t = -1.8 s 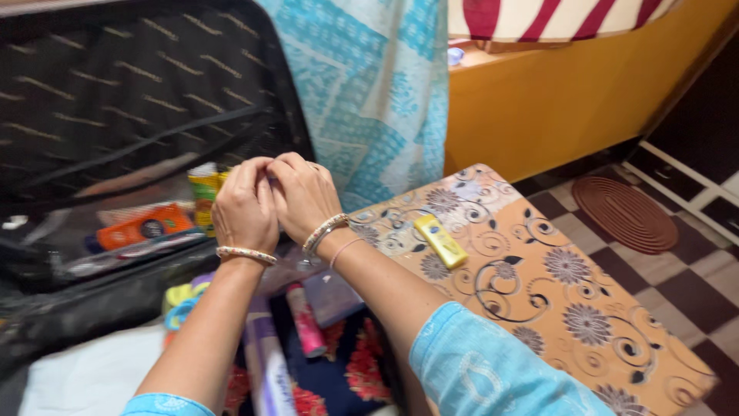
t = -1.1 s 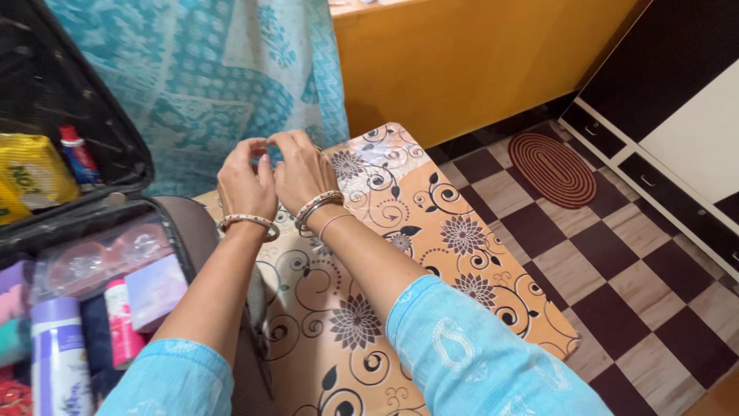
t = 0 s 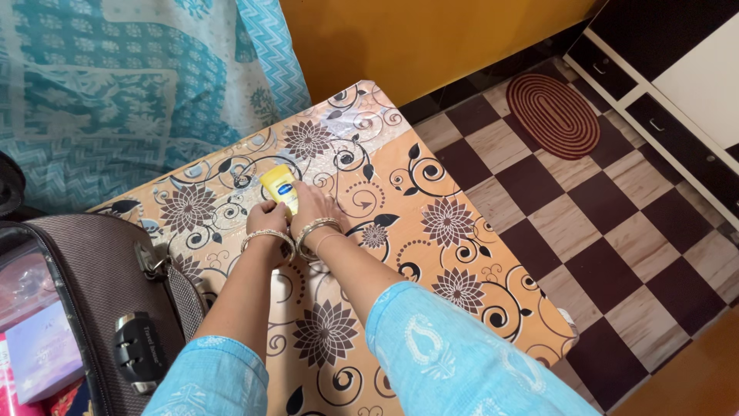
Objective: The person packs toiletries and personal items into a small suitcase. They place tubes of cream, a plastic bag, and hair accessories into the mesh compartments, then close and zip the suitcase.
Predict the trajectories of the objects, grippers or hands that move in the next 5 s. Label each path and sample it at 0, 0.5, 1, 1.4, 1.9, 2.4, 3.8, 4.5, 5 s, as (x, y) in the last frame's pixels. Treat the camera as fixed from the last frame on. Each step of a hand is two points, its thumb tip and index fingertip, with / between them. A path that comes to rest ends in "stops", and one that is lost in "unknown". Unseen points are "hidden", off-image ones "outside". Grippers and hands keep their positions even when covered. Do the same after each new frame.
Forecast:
yellow Vaseline lotion bottle: (284, 192) (270, 176) (200, 159) (72, 212) outside outside hidden outside outside
left hand: (282, 201)/(276, 203) (270, 176)/(274, 182) (201, 155)/(212, 144) (79, 198)/(95, 175) outside outside outside outside outside
right hand: (293, 215)/(296, 183) (274, 191)/(283, 171) (209, 171)/(227, 142) (82, 203)/(123, 167) outside outside outside outside outside

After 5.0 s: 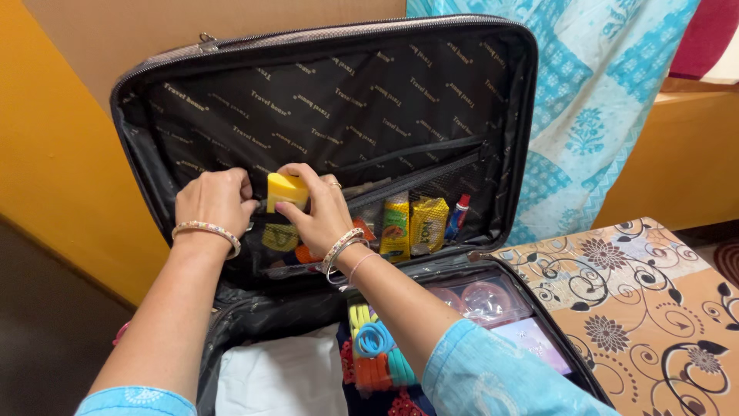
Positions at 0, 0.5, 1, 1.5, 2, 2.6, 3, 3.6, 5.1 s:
yellow Vaseline lotion bottle: (284, 211) (282, 224) (282, 242) (297, 235) (284, 241) stops
left hand: (250, 202)/(242, 195) (260, 195)/(256, 196) (283, 233)/(271, 216) (286, 252)/(285, 225) (296, 219)/(294, 208) (374, 194)/(372, 177) (451, 176)/(449, 154) (456, 155)/(459, 152) (423, 154)/(402, 162)
right hand: (279, 208)/(285, 174) (296, 204)/(288, 185) (310, 212)/(303, 207) (323, 227)/(312, 213) (319, 218)/(320, 207) (428, 177)/(436, 158) (467, 166)/(489, 156) (473, 154)/(473, 167) (439, 203)/(450, 142)

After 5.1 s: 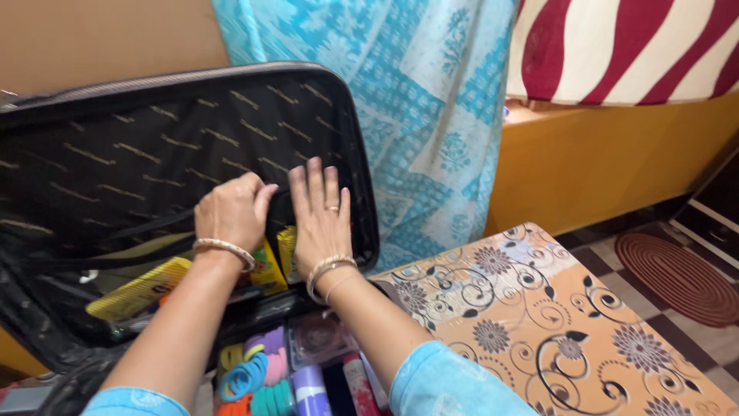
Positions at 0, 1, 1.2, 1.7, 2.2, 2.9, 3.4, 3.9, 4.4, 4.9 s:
left hand: (275, 184)/(258, 193) (173, 217)/(162, 226) (144, 221)/(132, 233) (84, 241)/(71, 251) (46, 249)/(28, 260) (53, 223)/(36, 231) (113, 150)/(83, 106) (126, 171)/(93, 115) (196, 272)/(171, 230) (250, 373)/(234, 331)
right hand: (306, 228)/(302, 170) (212, 259)/(186, 204) (208, 258)/(192, 198) (174, 282)/(153, 218) (149, 291)/(121, 233) (145, 273)/(121, 209) (162, 195)/(137, 120) (205, 202)/(170, 130) (209, 265)/(193, 190) (257, 362)/(262, 307)

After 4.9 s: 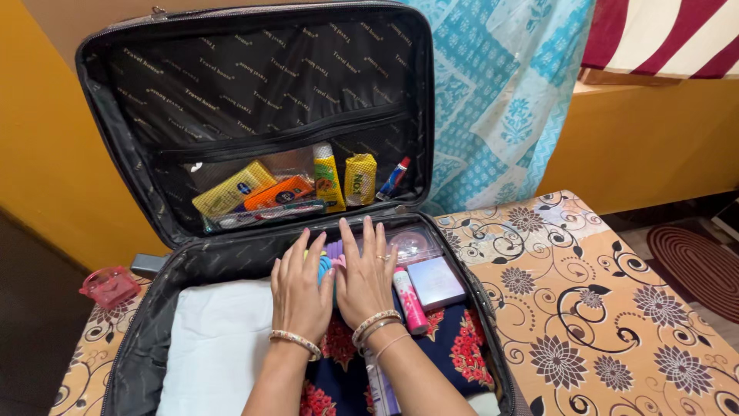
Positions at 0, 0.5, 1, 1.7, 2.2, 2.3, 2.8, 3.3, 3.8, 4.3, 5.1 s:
clear box of colorful hair ties: (327, 267) (327, 267) (327, 267) (321, 278) (322, 280) (323, 280) (321, 280) (313, 275) (231, 302) (258, 294) (257, 300)
left hand: (332, 270)/(321, 236) (352, 289)/(347, 259) (355, 294)/(348, 262) (301, 277)/(293, 246) (308, 292)/(294, 288) (308, 294)/(292, 289) (307, 287)/(294, 278) (295, 281)/(291, 273) (218, 318)/(213, 306) (238, 310)/(246, 301) (230, 317)/(231, 302)
right hand: (337, 264)/(345, 220) (360, 279)/(366, 251) (370, 289)/(379, 258) (367, 281)/(382, 249) (340, 295)/(354, 257) (339, 296)/(352, 255) (337, 300)/(345, 261) (322, 307)/(331, 267) (247, 339)/(253, 298) (259, 337)/(274, 294) (267, 348)/(267, 302)

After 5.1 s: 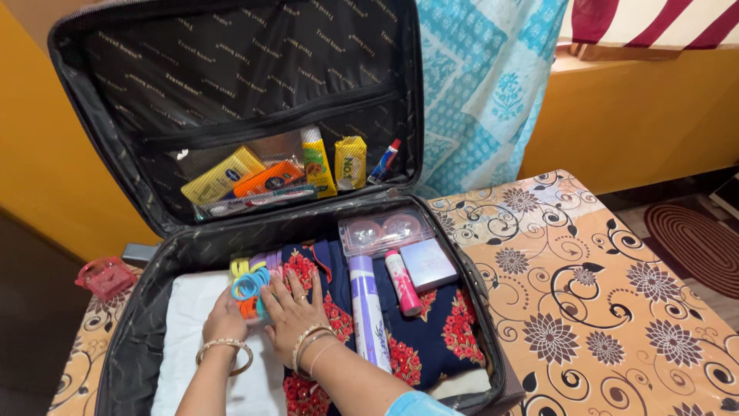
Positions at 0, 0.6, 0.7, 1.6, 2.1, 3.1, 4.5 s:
clear box of colorful hair ties: (256, 285) (261, 291) (260, 289) hidden hidden (245, 308) hidden
small brown suitcase with black lining: (279, 222) (279, 222) (279, 222) (279, 222) (278, 170) (250, 221) (313, 356)
left hand: (230, 303)/(231, 289) (243, 298)/(226, 287) (247, 288)/(232, 275) (252, 59)/(237, 13) (232, 35)/(230, 4) (237, 109)/(229, 94) outside/(318, 407)
right hand: (267, 332)/(265, 286) (272, 316)/(278, 270) (276, 300)/(282, 255) (275, 111)/(272, 50) (276, 90)/(273, 21) (282, 146)/(250, 64) outside/(325, 404)

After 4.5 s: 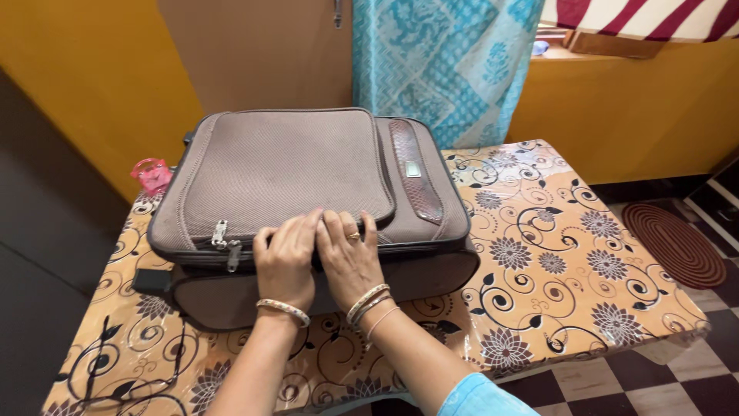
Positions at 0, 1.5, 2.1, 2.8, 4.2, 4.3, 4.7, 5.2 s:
left hand: (303, 237)/(317, 205) (213, 220)/(175, 197) (190, 189)/(181, 175) (231, 139)/(238, 131) (237, 128)/(243, 137) (239, 127)/(246, 135) (263, 116)/(264, 125) (343, 107)/(334, 122)
right hand: (329, 250)/(321, 215) (247, 235)/(253, 208) (180, 182)/(185, 157) (205, 151)/(205, 124) (212, 124)/(209, 110) (214, 137)/(220, 123) (258, 137)/(271, 117) (355, 126)/(363, 107)

